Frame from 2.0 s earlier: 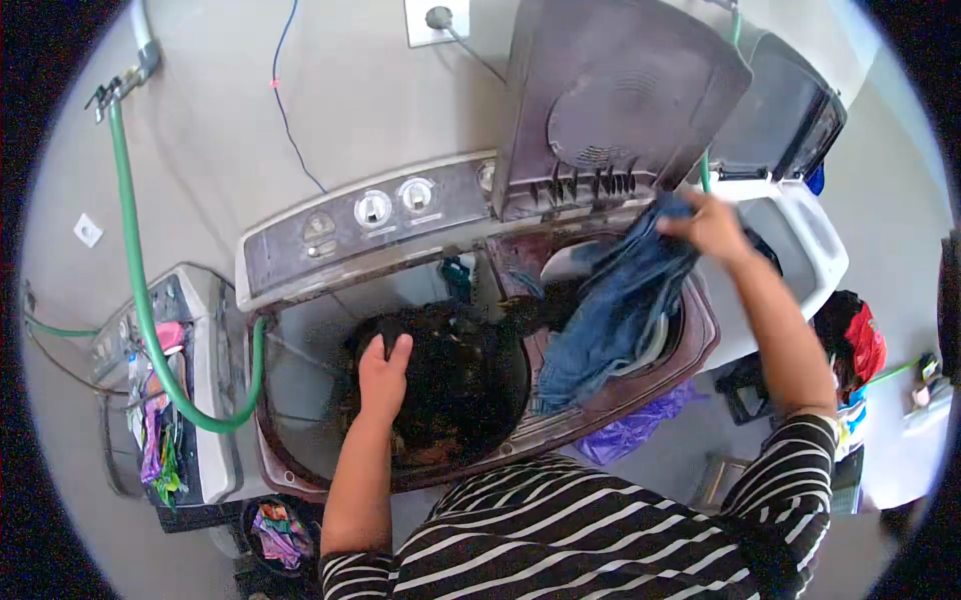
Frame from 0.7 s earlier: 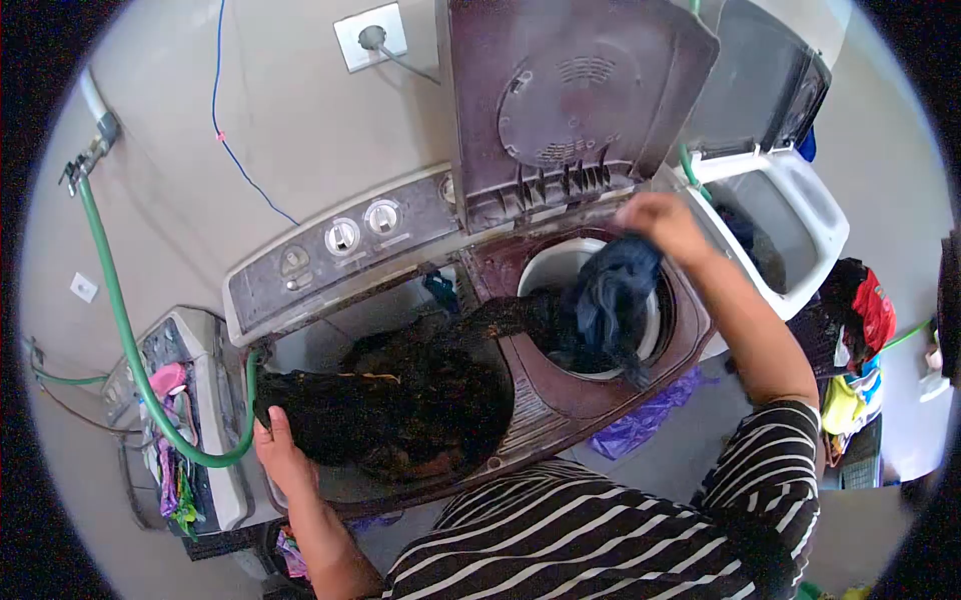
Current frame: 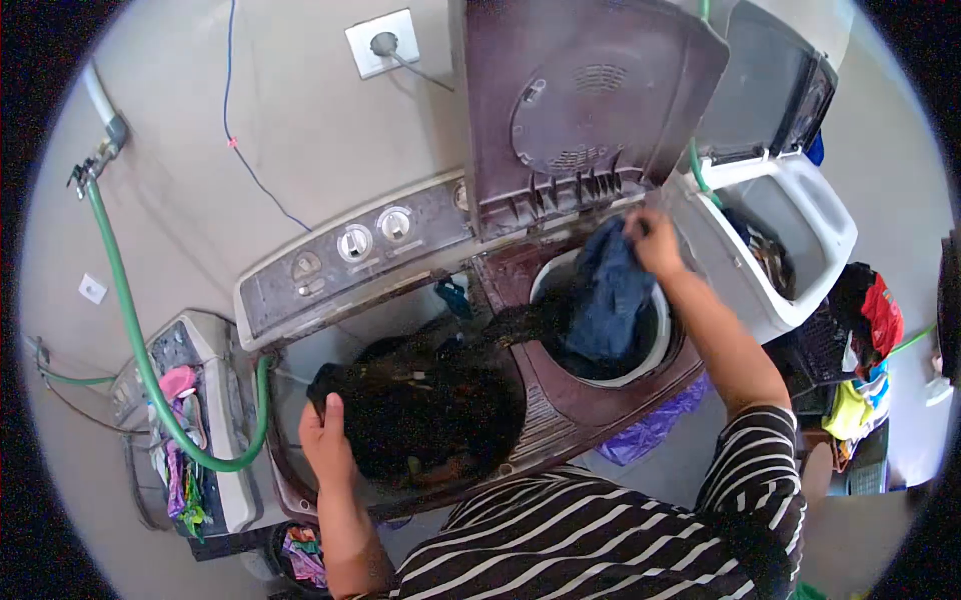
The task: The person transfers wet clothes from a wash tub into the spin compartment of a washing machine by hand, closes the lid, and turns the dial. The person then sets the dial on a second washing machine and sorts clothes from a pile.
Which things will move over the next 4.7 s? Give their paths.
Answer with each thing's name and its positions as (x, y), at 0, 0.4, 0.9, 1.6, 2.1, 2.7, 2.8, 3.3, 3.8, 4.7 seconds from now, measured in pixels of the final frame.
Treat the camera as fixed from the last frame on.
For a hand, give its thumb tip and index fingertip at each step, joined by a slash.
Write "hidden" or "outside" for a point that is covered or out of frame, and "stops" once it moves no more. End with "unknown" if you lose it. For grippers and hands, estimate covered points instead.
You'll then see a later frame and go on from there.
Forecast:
blue denim garment: (608, 292) (574, 304) stops
black garment with tan streaks: (390, 412) (367, 351) (611, 269) (586, 336) (603, 362) (599, 343) stops
grey-brown garment: hidden hidden hidden (403, 366) (403, 366) (403, 366) (403, 366) (403, 366) (384, 389) (431, 425)
left hand: (329, 401)/(337, 392) (282, 354)/(300, 298) (521, 279)/(518, 271) (437, 378)/(434, 370) (383, 458)/(377, 451) (342, 481)/(336, 476) (343, 478)/(337, 472) (347, 478)/(342, 474) (349, 478)/(344, 473) (368, 470)/(361, 461)
right hand: (625, 228)/(628, 219) (477, 352)/(458, 313) (708, 215)/(696, 185) (604, 335)/(599, 299) (566, 366)/(558, 344) (551, 297)/(554, 292) (497, 312)/(501, 308) (399, 376)/(401, 337) (389, 391)/(391, 365) (448, 435)/(434, 420)

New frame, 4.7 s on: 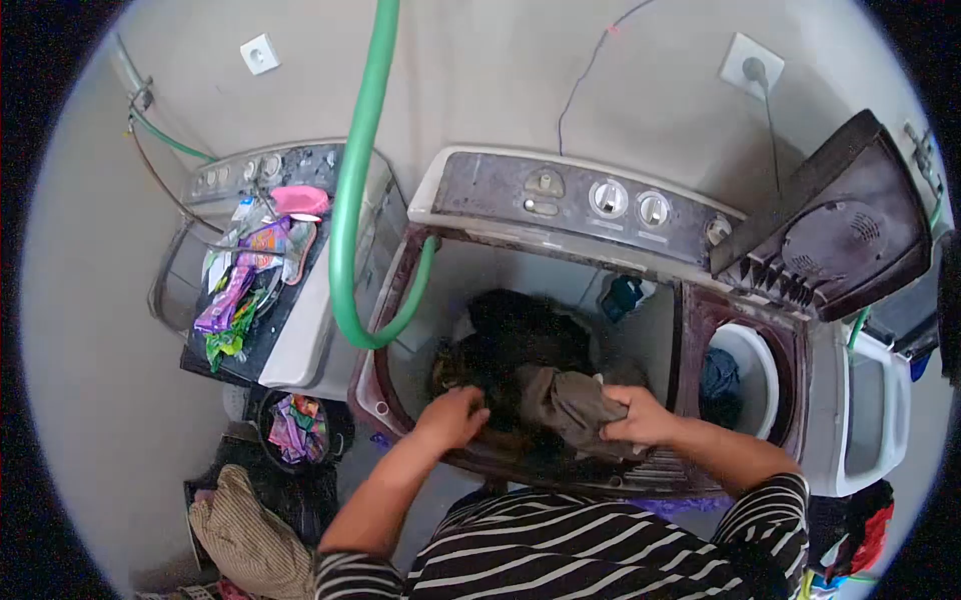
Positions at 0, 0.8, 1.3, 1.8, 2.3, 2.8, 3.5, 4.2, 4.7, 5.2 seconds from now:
grey-brown garment: (571, 405) (572, 420) (592, 400) (550, 417) (701, 314) (768, 403) (806, 369) (725, 396) (733, 393) (711, 393)
left hand: (482, 413)/(476, 400) (517, 357)/(516, 342) (494, 385)/(496, 366) (356, 424)/(342, 388) (720, 361)/(758, 311) (664, 421)/(697, 349) (779, 353)/(781, 314) (662, 394)/(667, 376) (582, 410)/(581, 389) (555, 409)/(550, 396)
right hand: (608, 430)/(599, 408) (610, 461)/(613, 435) (634, 423)/(630, 397) (677, 421)/(675, 387) (637, 413)/(653, 350) (771, 380)/(759, 355) (835, 352)/(818, 341) (723, 394)/(721, 385) (750, 406)/(768, 368) (724, 395)/(732, 357)

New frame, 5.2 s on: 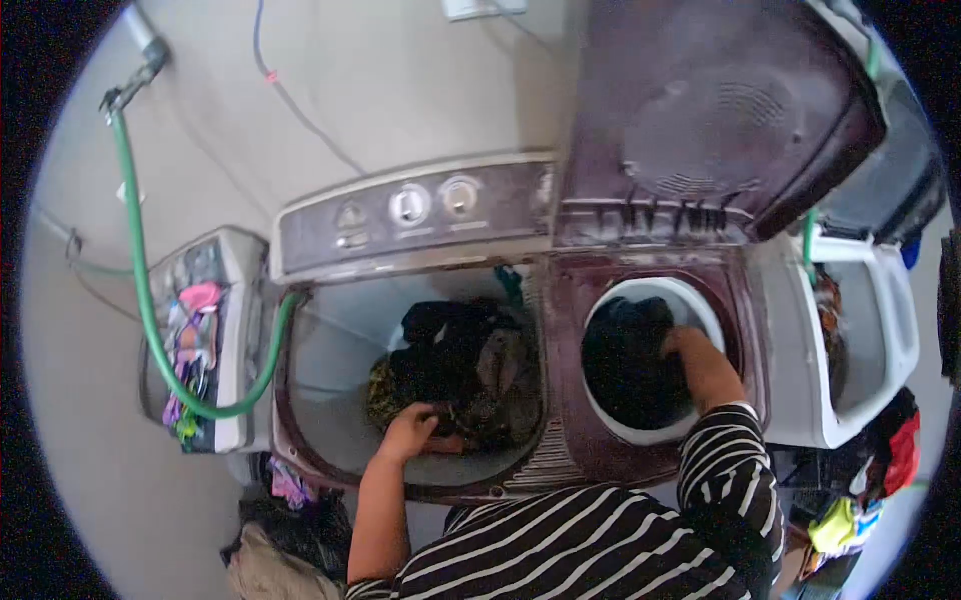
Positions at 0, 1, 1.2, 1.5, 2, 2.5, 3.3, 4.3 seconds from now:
grey-brown garment: (634, 360) (581, 362) stops
yellow-brown patterned garment: (384, 393) (384, 393) (384, 393) (376, 397) (415, 423) (444, 477) (603, 371) (592, 380)
left hand: (431, 424)/(428, 411) (324, 443)/(320, 432) (323, 443)/(321, 433) (323, 443)/(321, 433) (325, 446)/(324, 437) (416, 432)/(410, 389) (472, 412)/(457, 384) (415, 360)/(397, 349)
right hand: (653, 358)/(655, 312) (421, 420)/(411, 399) (391, 426)/(379, 401) (379, 422)/(379, 411) (426, 416)/(424, 411) (471, 487)/(477, 484) (670, 359)/(678, 325) (485, 430)/(492, 406)

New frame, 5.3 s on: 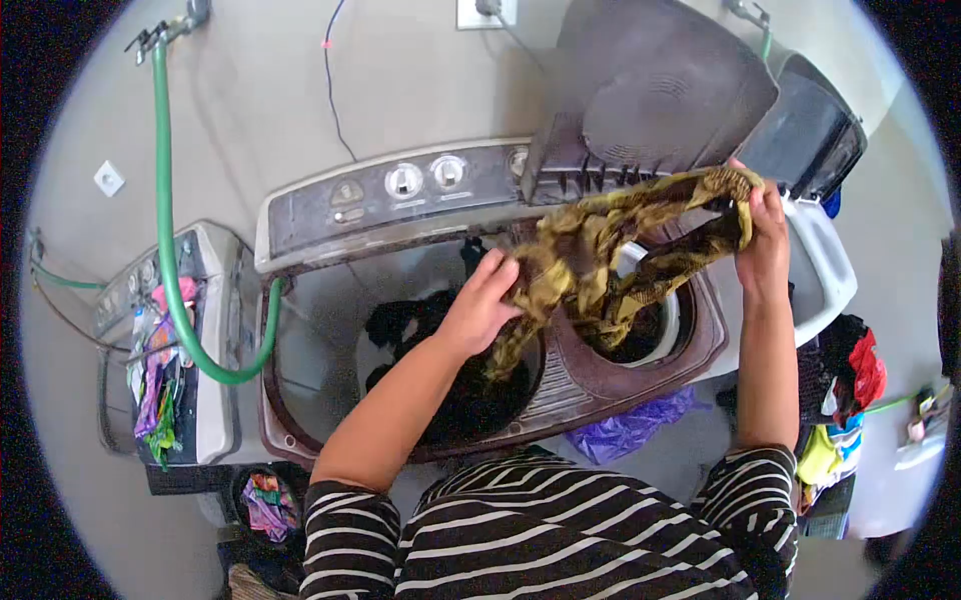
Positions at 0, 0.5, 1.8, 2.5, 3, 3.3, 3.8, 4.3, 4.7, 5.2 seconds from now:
yellow-brown patterned garment: (608, 247) (633, 283) (593, 298) (601, 266) (597, 264) (599, 265) (587, 276) stops
dark brown garment with drawstring: hidden hidden (448, 387) (448, 387) (448, 387) (448, 387) (466, 393) (459, 366) (466, 385) (412, 416)
left hand: (512, 268)/(525, 264) (618, 271)/(612, 262) (438, 373)/(434, 364) (465, 406)/(458, 401) (521, 409)/(515, 408) (490, 383)/(482, 393) (445, 394)/(441, 378) (426, 372)/(429, 360) (413, 420)/(418, 380) (363, 448)/(355, 401)
right hand: (754, 185)/(742, 174) (684, 258)/(687, 244) (609, 291)/(611, 264) (555, 276)/(564, 278) (562, 301)/(561, 276) (563, 296)/(560, 282) (583, 305)/(579, 300) (499, 366)/(484, 336) (444, 387)/(409, 353) (423, 394)/(407, 385)

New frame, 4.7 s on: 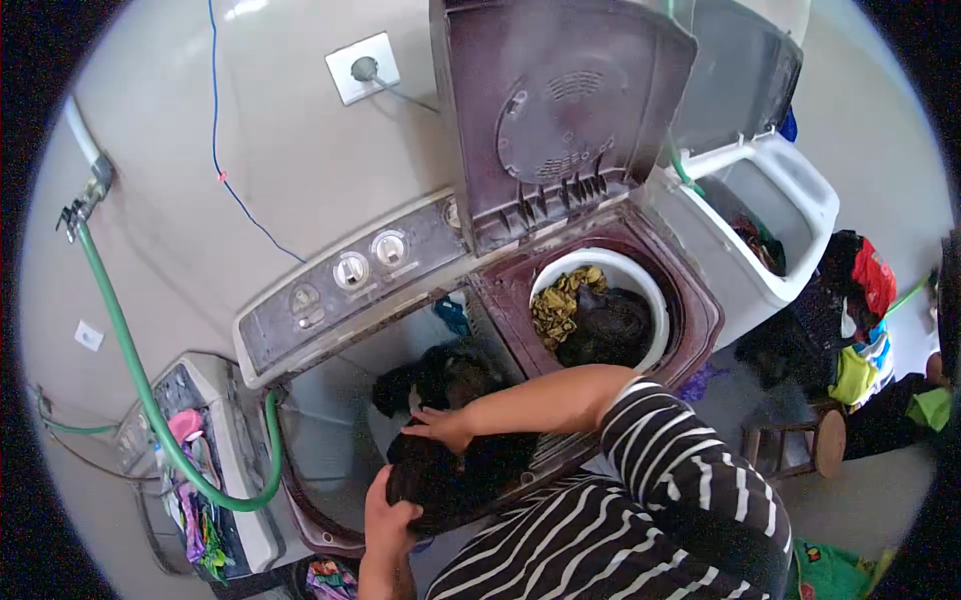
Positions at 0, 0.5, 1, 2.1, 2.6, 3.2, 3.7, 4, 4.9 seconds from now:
dark brown garment with drawstring: (451, 472) (425, 493) (300, 506) (397, 342) (591, 292) (585, 318) (587, 325) (593, 320) (623, 290)
left hand: (417, 509)/(412, 471) (383, 540)/(365, 500) (254, 567)/(217, 518) (460, 367)/(438, 330) (530, 347)/(502, 308) (503, 385)/(496, 374) (452, 332)/(459, 340) (456, 320)/(464, 320) (467, 317)/(471, 312)
right hand: (453, 451)/(411, 429) (438, 458)/(422, 454) (404, 457)/(385, 415) (437, 319)/(396, 214) (683, 249)/(672, 216) (539, 370)/(519, 315) (570, 367)/(553, 329) (570, 368)/(553, 323) (650, 255)/(652, 226)

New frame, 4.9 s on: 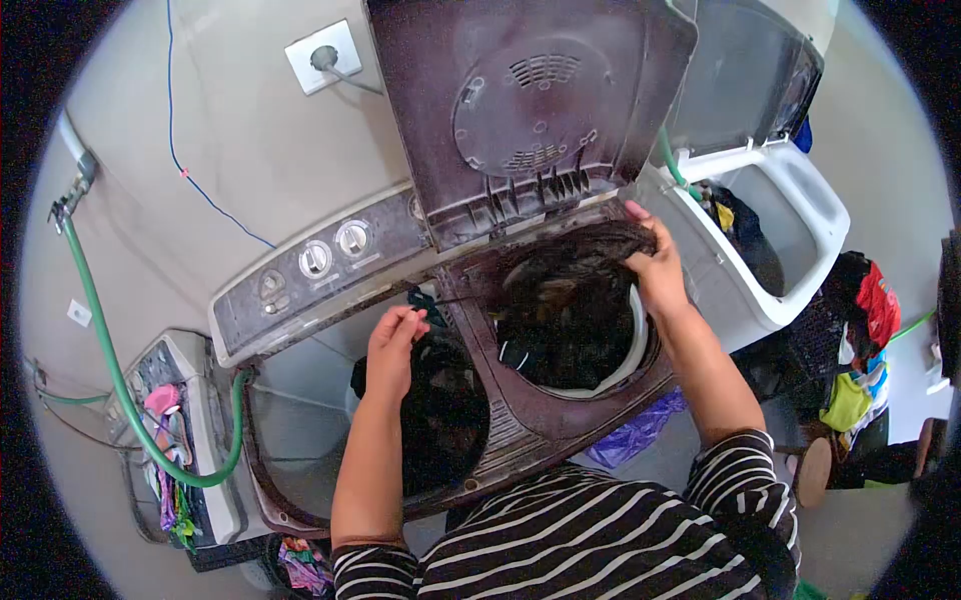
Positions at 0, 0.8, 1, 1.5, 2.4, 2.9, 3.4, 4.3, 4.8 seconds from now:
dark brown garment with drawstring: (568, 307) (553, 327) (562, 312) (579, 306) (592, 311) (562, 323) (543, 307) (553, 330) (547, 331)
left hand: (412, 318)/(417, 313) (414, 360)/(418, 355) (404, 366)/(408, 362) (421, 380)/(422, 375) (557, 335)/(545, 310) (520, 320)/(527, 322) (425, 300)/(447, 305) (487, 309)/(505, 313) (483, 303)/(497, 304)
right hand: (620, 265)/(625, 231) (569, 308)/(558, 289) (602, 279)/(594, 256) (522, 337)/(517, 331) (532, 280)/(528, 286) (585, 314)/(574, 289) (617, 298)/(603, 281) (542, 311)/(538, 306) (564, 277)/(563, 276)

